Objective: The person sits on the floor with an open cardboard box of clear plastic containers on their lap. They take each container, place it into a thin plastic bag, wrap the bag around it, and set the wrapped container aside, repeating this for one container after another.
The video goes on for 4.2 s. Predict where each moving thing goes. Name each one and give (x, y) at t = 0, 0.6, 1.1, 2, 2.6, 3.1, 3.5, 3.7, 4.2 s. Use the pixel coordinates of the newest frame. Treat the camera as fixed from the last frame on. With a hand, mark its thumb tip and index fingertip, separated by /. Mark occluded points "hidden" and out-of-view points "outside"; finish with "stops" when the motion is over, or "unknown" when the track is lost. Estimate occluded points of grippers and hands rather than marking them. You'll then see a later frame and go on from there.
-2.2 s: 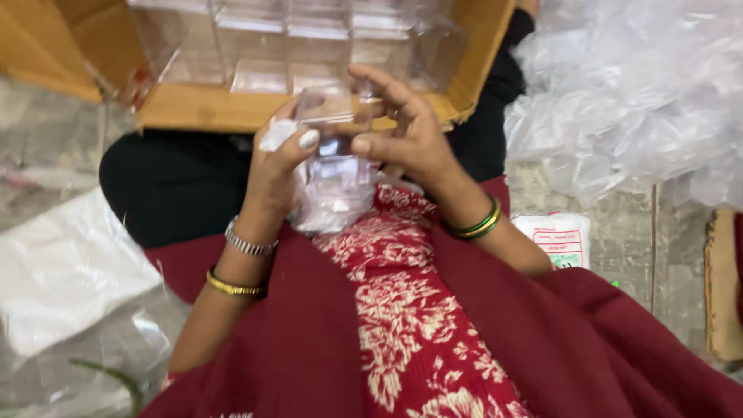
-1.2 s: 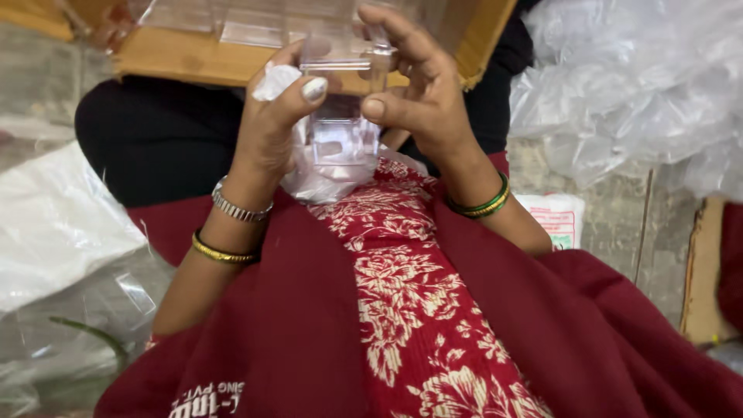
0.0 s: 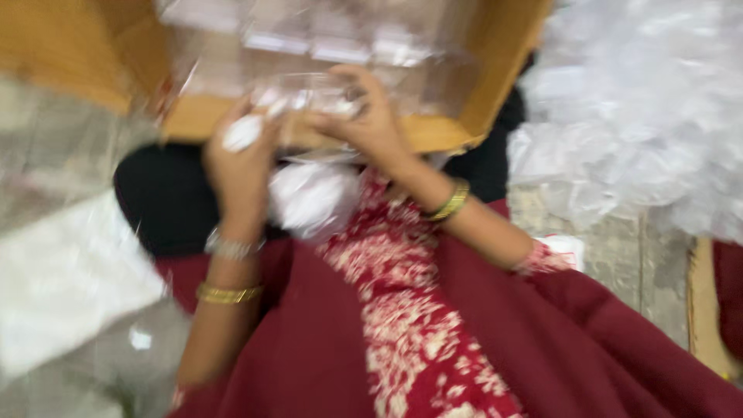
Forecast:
clear plastic container: (304, 110) (279, 87) stops
clear plastic container: hidden outside outside (374, 126) (349, 144) stops
bunch of thin plastic bags: (309, 195) (308, 196) (309, 196) (337, 204) (342, 213) (341, 218) stops
left hand: (279, 119)/(264, 103) (281, 140)/(269, 122) (283, 138)/(277, 122) (299, 130)/(329, 96) (348, 139)/(344, 101) (342, 139)/(337, 99) (350, 140)/(348, 103) (350, 141)/(347, 100) (347, 140)/(353, 105)
right hand: (310, 130)/(329, 69) outside outside (409, 141)/(409, 100) (381, 181)/(404, 78) (378, 194)/(387, 90) (382, 188)/(399, 86) stops

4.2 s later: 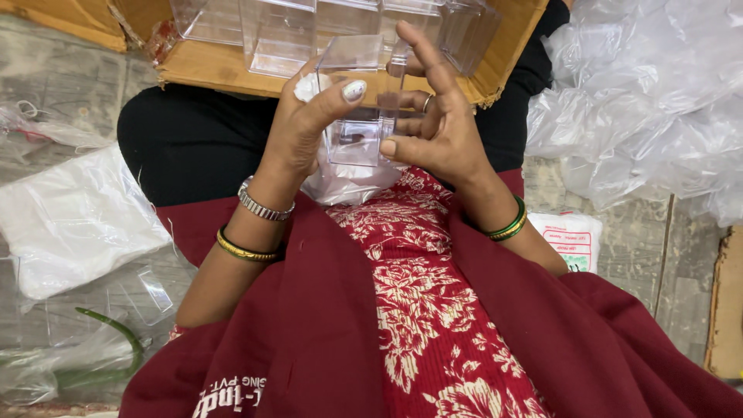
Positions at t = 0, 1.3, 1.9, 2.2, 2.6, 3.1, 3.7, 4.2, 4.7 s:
clear plastic container: (358, 101) (362, 106) (357, 117) (368, 127) (367, 72) (373, 58) (364, 39) stops
bunch of thin plastic bags: (345, 180) (348, 179) (348, 182) (352, 178) (330, 147) (326, 126) (334, 137) (342, 133) (349, 148)
left hand: (350, 93)/(360, 58) (362, 99)/(366, 56) (356, 109)/(359, 69) (341, 94)/(342, 72) (313, 76)/(292, 53) (272, 51)/(298, 7) (315, 61)/(321, 54) (337, 88)/(316, 61) (349, 96)/(334, 83)
right hand: (384, 150)/(410, 35) (385, 143)/(403, 54) (381, 158)/(386, 54) (396, 121)/(394, 74) (394, 103)/(394, 49) (364, 100)/(364, 68) (331, 135)/(347, 109) (378, 93)/(388, 42) (394, 83)/(390, 73)

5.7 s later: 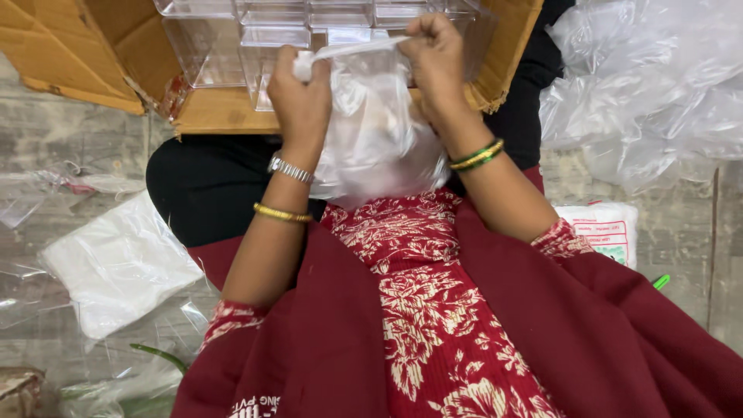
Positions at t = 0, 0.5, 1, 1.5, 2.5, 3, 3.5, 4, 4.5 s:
clear plastic container: (267, 65) (267, 65) (267, 65) (267, 65) (267, 65) (267, 65) (267, 65) (267, 65) (286, 68)
clear plastic container: (371, 99) (399, 132) (380, 217) hidden hidden hidden hidden hidden hidden
bunch of thin plastic bags: (360, 174) (360, 175) (307, 224) (333, 173) (329, 176) (348, 167) (342, 180) (338, 190) (316, 165)
thin plastic bag: (371, 110) (394, 137) (364, 217) (629, 132) (606, 112) hidden hidden hidden hidden
thin plastic bag: hidden hidden hidden hidden hidden hidden (357, 159) (348, 144) (266, 63)
left hand: (325, 63)/(317, 65) (352, 94)/(360, 100) (358, 123)/(351, 119) (332, 116)/(329, 101) (325, 109)/(323, 108) (344, 123)/(328, 109) (325, 133)/(313, 131) (296, 117)/(316, 120) (254, 49)/(243, 39)
right hand: (399, 45)/(405, 33) (435, 94)/(422, 52) (400, 175)/(377, 145) (641, 61)/(666, 68) (542, 43)/(601, 15) (383, 136)/(394, 102) (363, 138)/(368, 119) (384, 84)/(373, 100) (339, 46)/(335, 25)

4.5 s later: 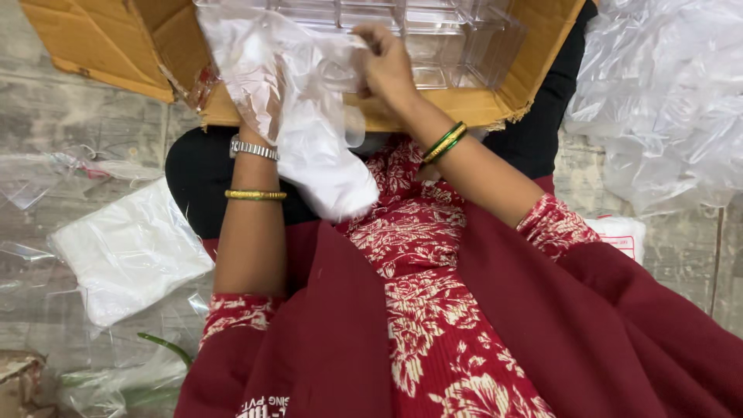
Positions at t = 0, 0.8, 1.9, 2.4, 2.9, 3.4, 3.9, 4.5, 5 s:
clear plastic container: (304, 70) (422, 136) hidden hidden hidden hidden hidden hidden hidden
bunch of thin plastic bags: (327, 168) (357, 214) (538, 260) (335, 205) (319, 171) (336, 174) (360, 181) (359, 189) (370, 207)
thin plastic bag: (284, 64) (424, 140) (668, 140) hidden hidden hidden hidden hidden hidden
clear plastic container: hidden hidden hidden outside outside (395, 43) (371, 60) stops
thin plastic bag: hidden hidden hidden hidden hidden hidden (378, 147) (392, 151) (395, 155)
left hand: (274, 49)/(262, 38) (374, 101)/(379, 101) outside/(697, 410) (312, 191)/(347, 165) (321, 118)/(314, 83) (342, 106)/(342, 89) (358, 113)/(349, 98) (355, 121)/(353, 115) (329, 111)/(330, 115)
right hand: (360, 51)/(357, 29) (439, 119)/(404, 116) (709, 144)/(706, 162) (565, 25)/(571, 19) (430, 2)/outside (393, 64)/(409, 13) (393, 114)/(409, 114) (449, 96)/(438, 97) (482, 85)/(479, 78)

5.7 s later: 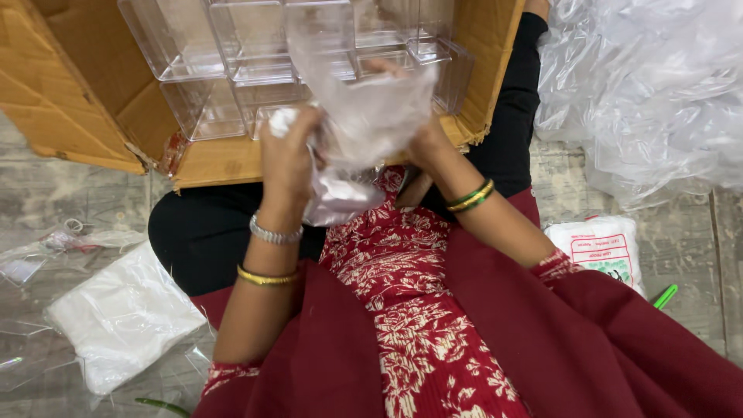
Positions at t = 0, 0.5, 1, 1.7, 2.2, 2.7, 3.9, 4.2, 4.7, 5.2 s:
bunch of thin plastic bags: (339, 195) (350, 212) (352, 188) (350, 178) (354, 178) (353, 206) (344, 173) (338, 173) (347, 193) (374, 221)
clear plastic container: (369, 116) (458, 213) (640, 144) hidden hidden hidden hidden hidden hidden hidden
thin plastic bag: (366, 99) (460, 217) (640, 147) hidden hidden hidden hidden hidden hidden hidden
clear plastic container: hidden hidden hidden hidden hidden hidden (320, 20) (321, 43) (389, 130) (459, 217)
thin plastic bag: hidden hidden hidden hidden hidden (376, 178) (345, 108) (304, 56) (393, 145) (463, 220)
left hand: (316, 114)/(323, 118) (388, 143)/(384, 143) (348, 131)/(350, 100) (317, 142)/(339, 98) (298, 146)/(303, 89) (347, 148)/(339, 139) (295, 70)/(295, 77) (282, 51)/(274, 41) (334, 100)/(342, 121) (405, 145)/(404, 161)
right hand: (387, 101)/(380, 74) (448, 206)/(434, 181) (645, 113)/(665, 129) (615, 106)/(651, 97) (384, 124)/(375, 112) (374, 126)/(367, 116) (383, 19)/(391, 16) (352, 26)/outside (416, 81)/(399, 44) (456, 194)/(442, 167)

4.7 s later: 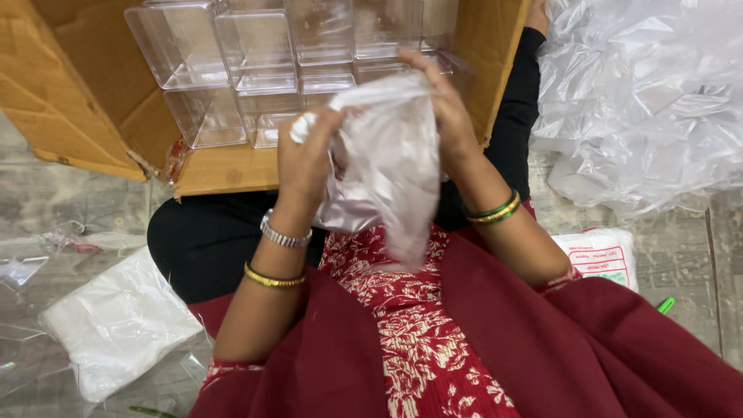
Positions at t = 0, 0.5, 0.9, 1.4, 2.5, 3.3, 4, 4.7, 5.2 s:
bunch of thin plastic bags: (346, 203) (373, 232) (371, 211) (371, 187) (315, 208) (301, 168) (326, 204) (367, 173) (381, 171)
clear plastic container: (389, 142) (458, 229) hidden hidden hidden hidden hidden hidden hidden
thin plastic bag: (392, 157) (462, 232) (656, 140) hidden hidden hidden hidden hidden hidden
clear plastic container: hidden hidden (257, 42) (257, 42) (257, 42) (272, 51) (371, 157) hidden hidden
thin plastic bag: hidden hidden hidden hidden (317, 165) (270, 64) (378, 170) (659, 144) hidden
left hand: (335, 112)/(343, 132) (405, 157)/(404, 172) (376, 151)/(381, 115) (373, 135)/(366, 103) (258, 135)/(258, 135) (225, 45)/(220, 41) (323, 105)/(331, 120) (352, 104)/(357, 72) (358, 109)/(339, 63)
right hand: (416, 94)/(400, 58) (454, 205)/(441, 178) (691, 109)/(718, 132) (650, 37)/(666, 42) (346, 121)/(338, 112) (304, 34)/outside (387, 107)/(360, 101) (693, 101)/(694, 102) unknown

